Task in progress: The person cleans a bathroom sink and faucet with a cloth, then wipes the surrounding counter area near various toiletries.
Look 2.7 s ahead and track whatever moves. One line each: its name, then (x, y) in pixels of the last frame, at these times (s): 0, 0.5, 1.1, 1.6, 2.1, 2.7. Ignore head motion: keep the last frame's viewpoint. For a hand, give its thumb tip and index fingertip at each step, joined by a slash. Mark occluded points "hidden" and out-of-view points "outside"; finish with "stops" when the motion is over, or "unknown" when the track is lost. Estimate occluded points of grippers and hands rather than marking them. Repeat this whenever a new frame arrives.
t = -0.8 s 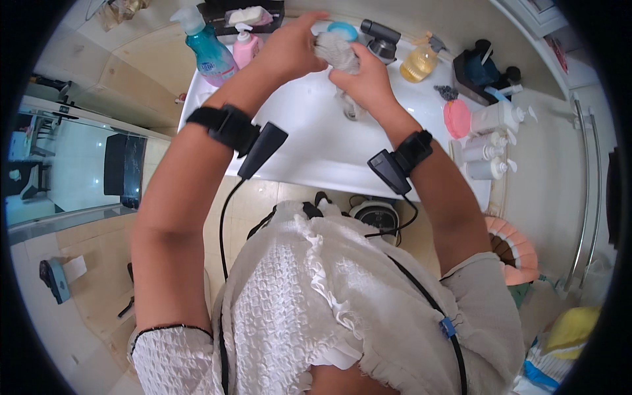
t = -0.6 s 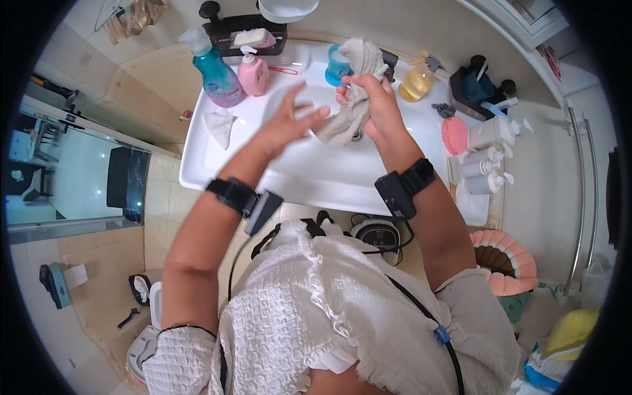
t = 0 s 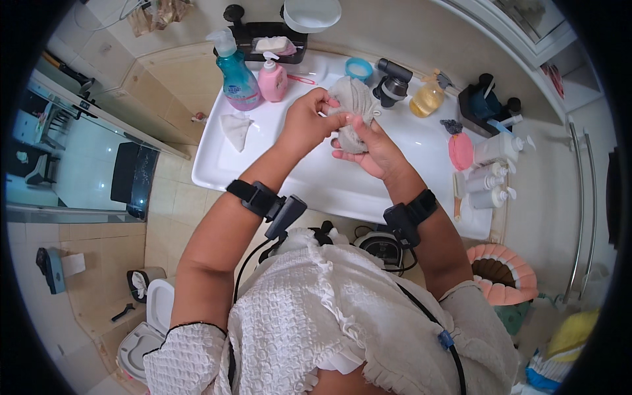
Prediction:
light gray cloth: (354, 111) (365, 131) (370, 127) (349, 106) (348, 107) (330, 132)
left hand: (348, 122)/(332, 102) (335, 143)/(372, 133) (352, 99)/(369, 92) (350, 116)/(346, 94) (352, 122)/(343, 98) (323, 123)/(317, 116)
right hand: (349, 124)/(340, 111) (381, 143)/(362, 148) (355, 129)/(354, 121) (352, 113)/(352, 93) (355, 116)/(354, 96) (381, 122)/(377, 116)

